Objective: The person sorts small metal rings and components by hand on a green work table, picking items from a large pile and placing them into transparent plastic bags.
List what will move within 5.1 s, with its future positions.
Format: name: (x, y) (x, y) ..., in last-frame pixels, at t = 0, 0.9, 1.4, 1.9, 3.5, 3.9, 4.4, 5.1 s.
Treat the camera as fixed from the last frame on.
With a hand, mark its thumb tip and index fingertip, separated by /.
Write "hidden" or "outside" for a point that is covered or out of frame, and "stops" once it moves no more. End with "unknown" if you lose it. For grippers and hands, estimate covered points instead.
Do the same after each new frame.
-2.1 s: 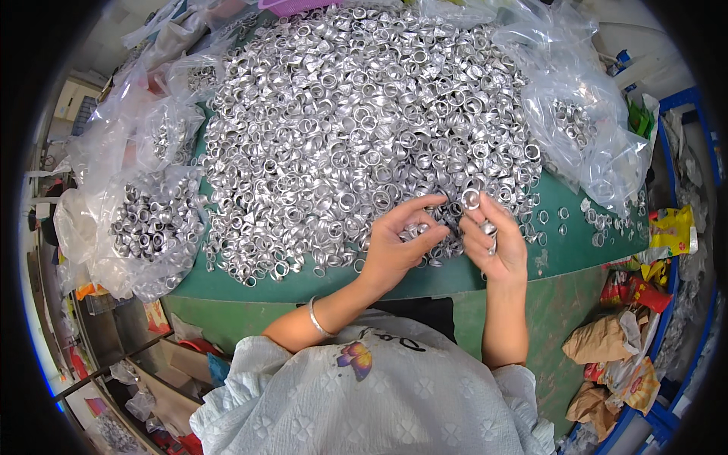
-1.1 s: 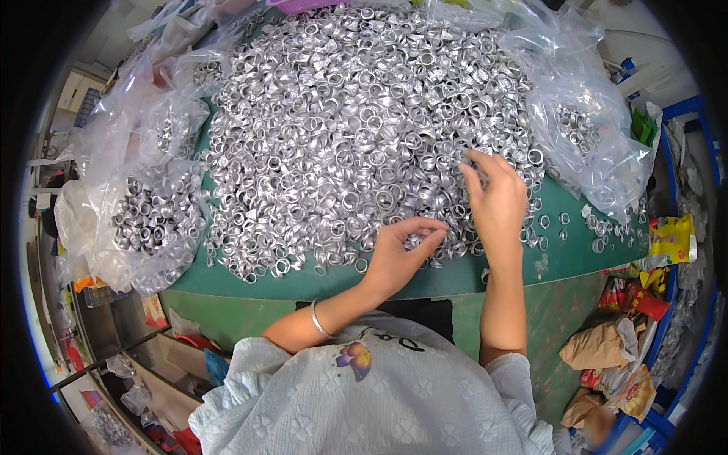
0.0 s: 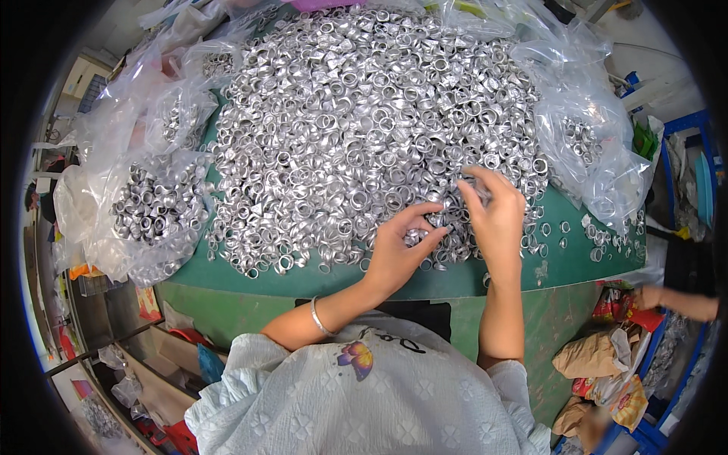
handful of silver rings: (482, 196) (456, 255) (464, 239) (431, 180) hidden hidden hidden (438, 251)
handful of silver rings: (415, 235) (410, 247) (386, 256) (386, 254) (363, 258) (339, 262) hidden hidden
left hand: (442, 233)/(440, 206) (441, 248)/(444, 220) (410, 252)/(416, 237) (404, 247)/(413, 235) (367, 251)/(376, 239) (358, 250)/(366, 235) (382, 173)/(379, 167) (386, 207)/(396, 193)
right hand: (459, 184)/(467, 173) (451, 227)/(436, 231) (458, 208)/(450, 203) (417, 170)/(421, 168) (327, 283)/(331, 272) outside/(190, 452) (276, 419)/(280, 413) (446, 221)/(435, 236)

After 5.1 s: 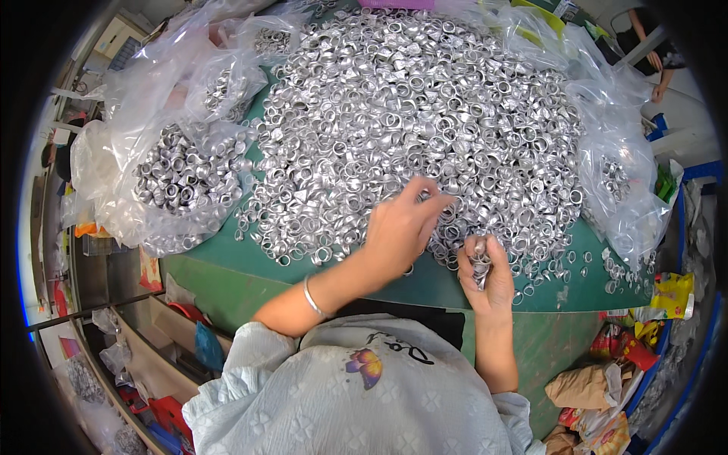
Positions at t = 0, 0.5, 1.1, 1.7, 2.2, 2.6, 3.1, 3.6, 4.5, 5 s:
handful of silver rings: (480, 264) (479, 261) (473, 288) (484, 271) (478, 274) (474, 276) (470, 284) (561, 313) (571, 287) (549, 302)
handful of silver rings: hidden hidden (410, 291) (411, 276) (411, 265) (412, 256) (404, 249) (420, 254) (478, 285) (506, 279)
left hand: (439, 214)/(451, 202) (450, 227)/(457, 225) (445, 282)/(460, 277) (427, 226)/(426, 214) (412, 195)/(413, 193) (424, 240)/(433, 242) (424, 226)/(429, 226) (440, 230)/(449, 231) (499, 298)/(502, 292) (525, 295)/(533, 271)
right hand: (492, 236)/(480, 249) (472, 247)/(468, 222) (450, 284)/(455, 262) (484, 243)/(478, 250) (430, 264)/(431, 254) (449, 269)/(457, 250) (447, 280)/(454, 256) (550, 297)/(557, 292) (566, 271)/(570, 267) (560, 283)/(553, 288)

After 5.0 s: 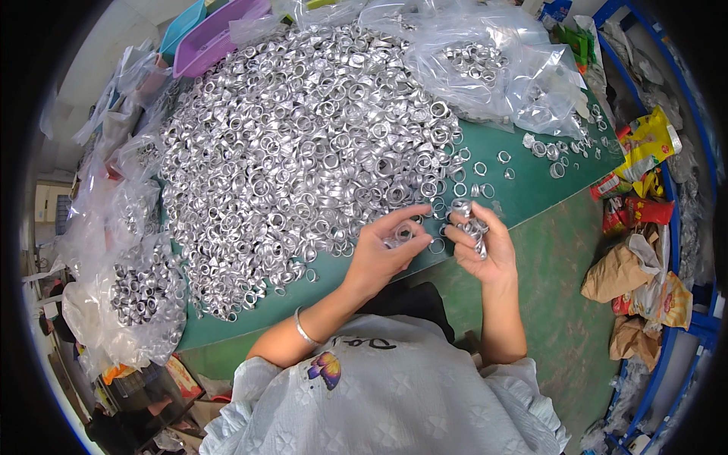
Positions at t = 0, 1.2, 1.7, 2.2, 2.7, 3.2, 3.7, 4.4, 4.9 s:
handful of silver rings: (473, 231) (518, 195) (463, 160) (440, 232) (480, 163) (463, 166) (441, 236) (446, 246) (440, 249)
handful of silver rings: (398, 237) (380, 276) (383, 255) (386, 234) (383, 247) (378, 254) (387, 233) (388, 244) (394, 260)
left hand: (428, 241)/(428, 211) (405, 257)/(419, 251) (398, 253)/(409, 248) (416, 234)/(412, 203) (388, 212)/(401, 228) (393, 227)/(406, 225) (417, 239)/(416, 207) (403, 244)/(410, 248) (412, 257)/(413, 262)
right hand: (476, 204)/(467, 214) (507, 169)/(502, 169) (452, 157)/(456, 150) (435, 206)/(428, 213) (472, 160)/(467, 149) (456, 161)/(454, 153) (435, 211)/(423, 219) (440, 220)/(428, 222) (436, 240)/(426, 231)

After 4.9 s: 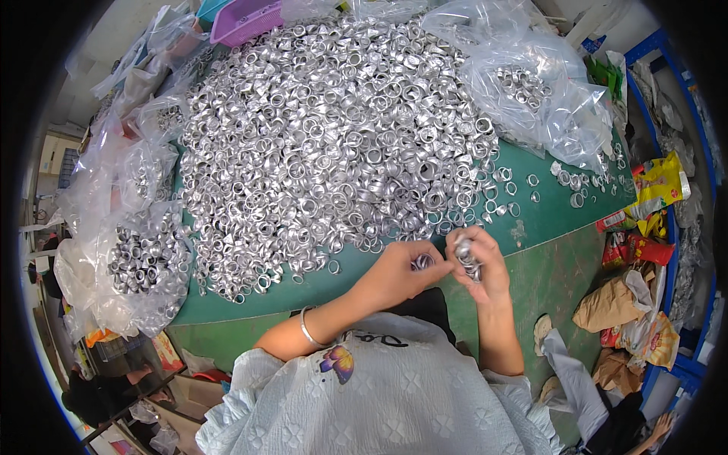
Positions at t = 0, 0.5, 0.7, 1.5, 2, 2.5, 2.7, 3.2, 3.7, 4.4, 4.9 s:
handful of silver rings: (468, 258) (477, 240) (472, 146) hidden hidden hidden hidden hidden hidden hidden hidden
handful of silver rings: (422, 263) (388, 264) (361, 260) (308, 233) (300, 230) (302, 231) (251, 220) (168, 201) (140, 173) (147, 207) (136, 168)
small clear plastic bag of rings: hidden outside outside (386, 1) (387, 1) (384, 8) (391, 2) outside stops
left hand: (441, 262)/(439, 267) (402, 236)/(413, 243) (374, 234)/(387, 239) (314, 200)/(325, 215) (308, 196)/(320, 214) (308, 197)/(322, 212) (309, 194)/(328, 202) (151, 196)/(158, 186) (120, 171)/(131, 162) (160, 183)/(117, 194) (138, 159)/(136, 159)
right hand: (466, 249)/(456, 239) (479, 205)/(472, 213) (465, 112)/(457, 120) (380, 24)/(384, 27) outside (376, 0)/outside (386, 9)/(389, 0) (402, 67)/(396, 63) (442, 139)/(440, 136) (446, 153)/(447, 147) (446, 158)/(449, 158)

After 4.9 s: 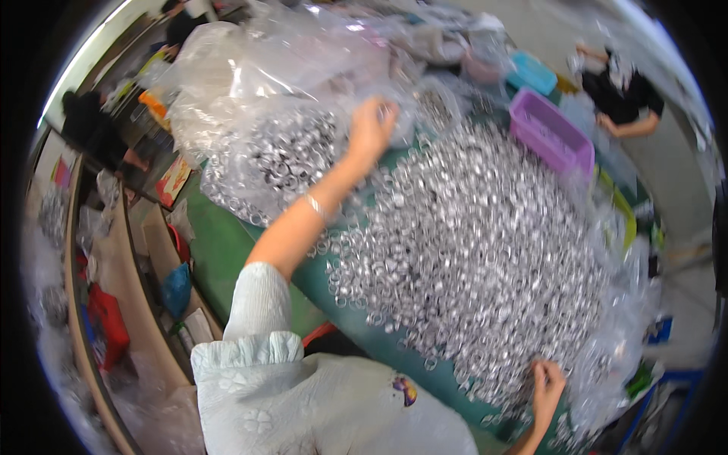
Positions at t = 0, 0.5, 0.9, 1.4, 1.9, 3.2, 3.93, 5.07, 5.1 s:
handful of silver rings: (382, 114) (387, 130) hidden hidden hidden hidden hidden hidden hidden
few silver rings: hidden hidden hidden hidden hidden (480, 404) (496, 407) (486, 408) (484, 408)
few silver rings: hidden hidden hidden hidden hidden (451, 396) hidden (471, 400) (473, 401)
left hand: (393, 112)/(390, 107) (398, 135)/(405, 123) (488, 356)/(504, 351) (464, 377)/(480, 372) (460, 392)/(475, 387) (463, 396)/(470, 396) (474, 372)/(488, 366) (482, 407)/(491, 402) (483, 406)/(491, 402)
right hand: (539, 366)/(538, 365) (532, 396)/(535, 391) (519, 374)/(524, 376) (482, 397)/(496, 392) (485, 396)/(493, 392) (489, 404)/(482, 405) (499, 409)/(492, 408) (480, 412)/(486, 411) (479, 410)/(484, 410)

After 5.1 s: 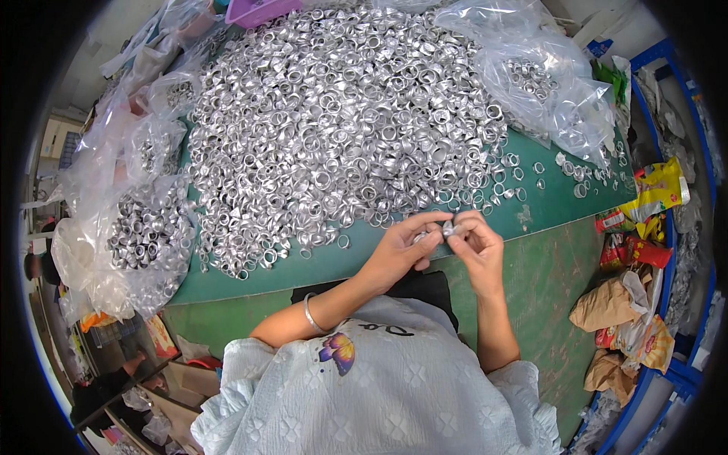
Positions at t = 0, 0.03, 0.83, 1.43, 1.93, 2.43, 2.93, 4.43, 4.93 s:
few silver rings: (452, 230) (449, 231) (479, 237) (494, 201) (465, 217) (504, 202) hidden (421, 220) (435, 172)
left hand: (438, 233)/(449, 219) (438, 232)/(449, 220) (430, 254)/(453, 254) (407, 225)/(416, 214) (432, 225)/(436, 197) (432, 200)/(448, 170) (421, 213)/(446, 183) (387, 193)/(411, 196) (356, 147)/(356, 122)
right hand: (449, 238)/(454, 232) (447, 238)/(450, 233) (485, 208)/(475, 209) (478, 183)/(475, 184) (464, 199)/(457, 205) (487, 184)/(485, 182) (467, 138)/(469, 126) (396, 216)/(396, 208) (430, 146)/(416, 150)

